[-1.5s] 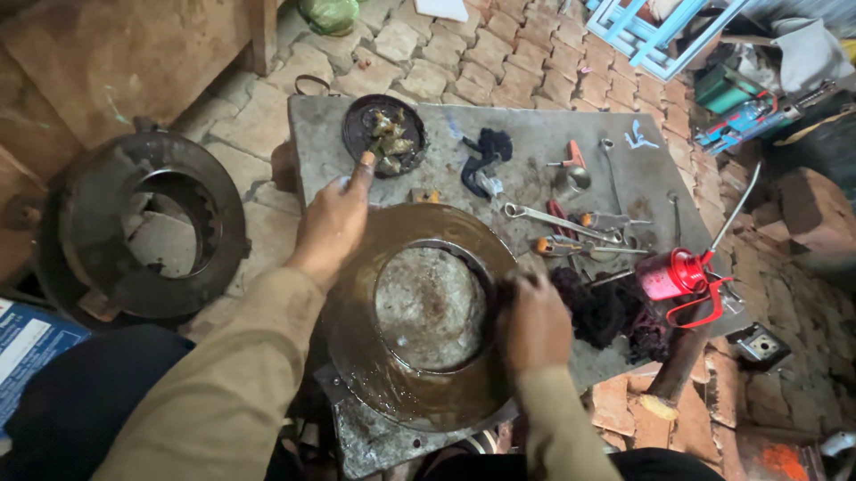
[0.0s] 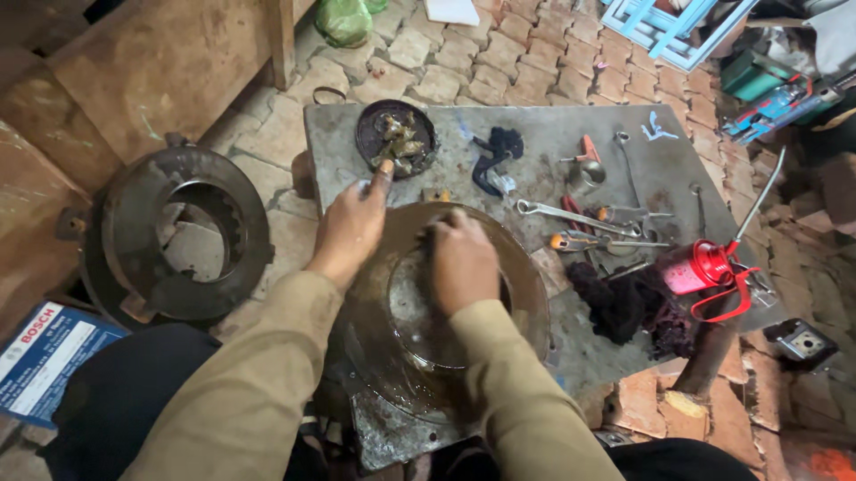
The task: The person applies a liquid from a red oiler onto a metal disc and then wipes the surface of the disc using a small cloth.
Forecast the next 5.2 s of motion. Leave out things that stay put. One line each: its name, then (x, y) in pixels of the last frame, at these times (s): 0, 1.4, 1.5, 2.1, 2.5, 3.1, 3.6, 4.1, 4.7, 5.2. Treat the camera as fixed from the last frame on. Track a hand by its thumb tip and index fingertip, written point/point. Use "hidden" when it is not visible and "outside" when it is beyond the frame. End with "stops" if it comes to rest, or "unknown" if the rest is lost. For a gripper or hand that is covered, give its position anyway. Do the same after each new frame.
small dark wiping cloth: (431, 232) (515, 343) (514, 341) (459, 403) (403, 377) (394, 358) (398, 260) (386, 265) (403, 240) (398, 251)
left hand: (385, 166)/(378, 199) (386, 166)/(377, 202) (385, 167)/(377, 200) (387, 169)/(378, 202) (387, 171)/(379, 201) (393, 169)/(385, 190) (381, 154)/(380, 184) (388, 155)/(379, 178) (393, 159)/(379, 177) (384, 157)/(371, 178)
right hand: (444, 242)/(437, 234) (515, 372)/(509, 340) (513, 368)/(508, 337) (448, 437)/(444, 399) (410, 413)/(399, 372) (396, 409)/(387, 362) (402, 293)/(388, 265) (396, 295)/(381, 266) (405, 270)/(388, 243) (411, 290)/(378, 261)

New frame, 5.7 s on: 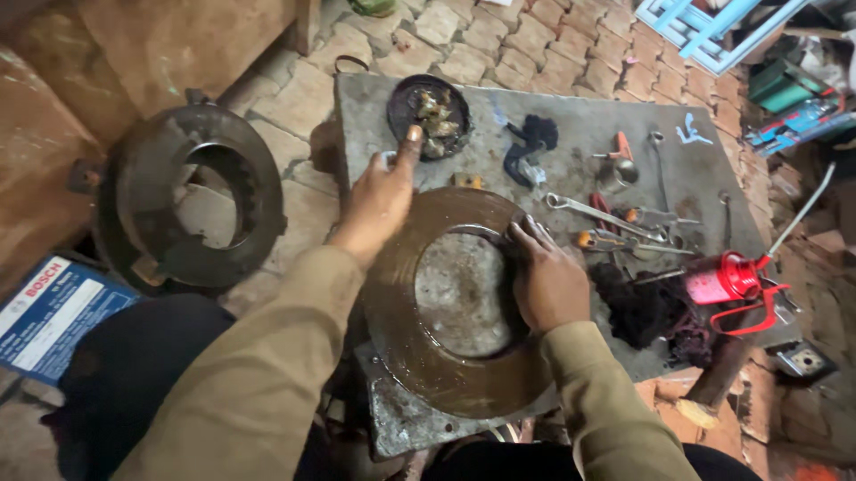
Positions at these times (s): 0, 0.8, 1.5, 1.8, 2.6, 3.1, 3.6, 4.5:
small dark wiping cloth: (519, 232) (529, 318) (536, 303) (538, 265) (535, 285) (506, 354) (418, 345) (416, 348)
right hand: (524, 263)/(512, 224) (530, 359)/(527, 319) (536, 342)/(534, 305) (533, 300)/(533, 268) (533, 325)/(531, 289) (505, 397)/(502, 357) (408, 400)/(395, 356) (405, 410)/(392, 361)

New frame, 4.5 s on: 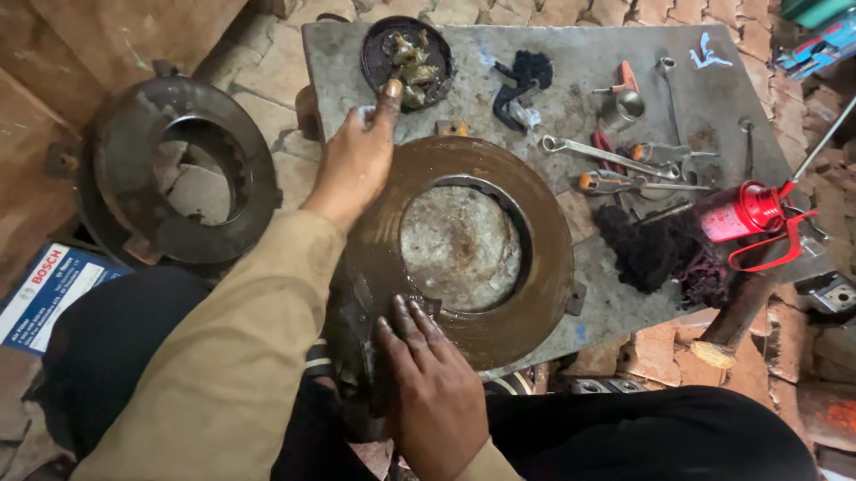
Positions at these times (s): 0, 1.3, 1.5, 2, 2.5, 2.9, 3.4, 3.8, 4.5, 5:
small dark wiping cloth: (417, 309) (388, 231) (397, 270) (421, 182) (421, 191) (424, 166) (435, 155) (479, 155) (532, 193) (545, 217)
left hand: (393, 89)/(379, 118) (406, 96)/(386, 113) (410, 90)/(385, 109) (412, 88)/(387, 108) (417, 84)/(387, 106) (414, 90)/(389, 110) (412, 92)/(391, 112) (407, 93)/(387, 115) (416, 94)/(391, 116) (417, 92)/(392, 113)
right hand: (409, 371)/(392, 323) (395, 292)/(366, 252) (400, 336)/(373, 289) (433, 224)/(403, 190) (438, 236)/(408, 203) (451, 208)/(424, 173) (449, 188)/(432, 157) (484, 190)/(473, 153) (535, 224)/(528, 196) (545, 246)/(540, 219)

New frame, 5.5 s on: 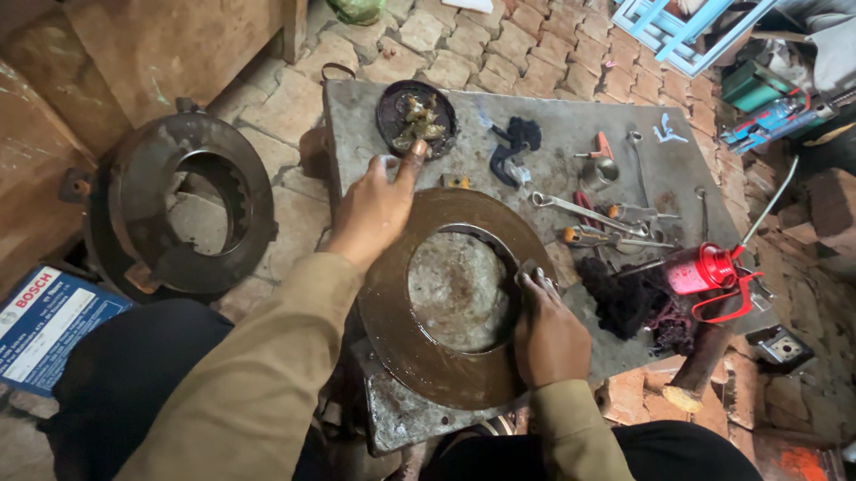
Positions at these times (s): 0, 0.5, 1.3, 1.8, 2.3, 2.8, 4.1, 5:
small dark wiping cloth: (530, 274) (527, 297) (518, 259) (491, 223) (448, 200) (406, 207) (460, 217) (406, 249)
left hand: (416, 151)/(390, 164) (414, 149)/(389, 164) (410, 152)/(385, 165) (403, 150)/(382, 166) (401, 146)/(379, 165) (396, 145)/(376, 165) (402, 148)/(381, 165) (404, 146)/(386, 167)
right hand: (527, 303)/(525, 278) (525, 325)/(525, 301) (512, 290)/(513, 258) (490, 245)/(489, 221) (453, 226)/(445, 198) (410, 239)/(401, 205) (474, 254)/(459, 213) (424, 274)/(410, 246)

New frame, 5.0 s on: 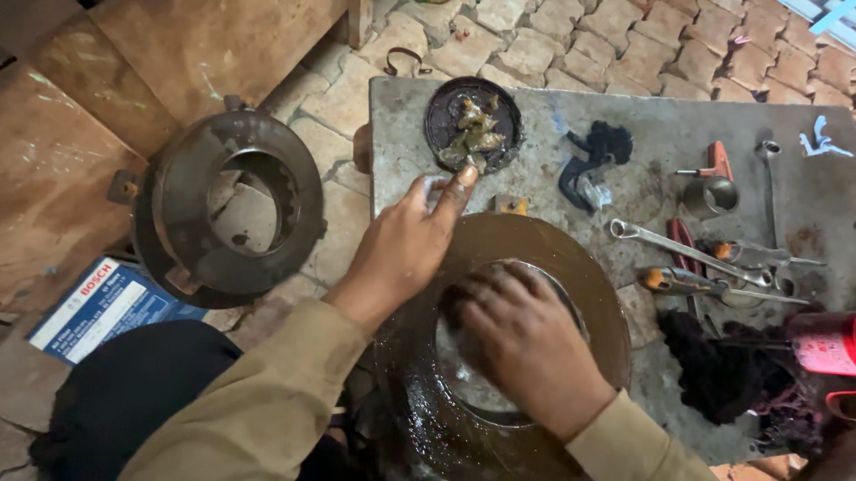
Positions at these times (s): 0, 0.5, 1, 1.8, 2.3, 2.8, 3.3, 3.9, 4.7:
small dark wiping cloth: (457, 297) (455, 292) (455, 291) (408, 283) (466, 218) (505, 226) (585, 261) (593, 259) (451, 255)
left hand: (464, 177)/(446, 190) (461, 174)/(447, 189) (459, 172)/(447, 196) (410, 138)/(409, 158) (383, 135)/(393, 138) (408, 147)/(410, 153) (493, 161)/(485, 171) (472, 168)/(462, 151) (465, 163)/(455, 148)
right hand: (477, 330)/(463, 295) (479, 329)/(458, 295) (471, 332)/(453, 299) (433, 326)/(406, 297) (459, 267)/(443, 232) (503, 266)/(499, 227) (535, 325)/(588, 259) (506, 303)/(588, 250) (371, 331)/(437, 249)

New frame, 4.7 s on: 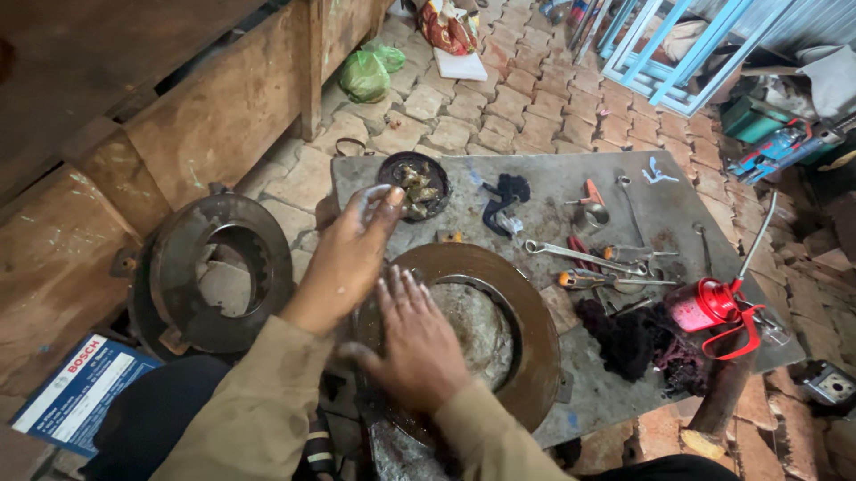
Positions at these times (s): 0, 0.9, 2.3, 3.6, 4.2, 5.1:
small dark wiping cloth: (399, 277) (402, 363) (523, 353) (519, 283) (530, 341) (532, 368)
left hand: (395, 198)/(389, 195) (388, 206)/(387, 205) (399, 210)/(387, 198) (403, 218)/(388, 202) (401, 219)/(377, 198) (406, 228)/(385, 207)
right hand: (342, 346)/(388, 275) (348, 468)/(395, 370) (474, 393)/(529, 351) (470, 323)/(521, 280) (477, 377)/(534, 338) (468, 403)/(528, 361)

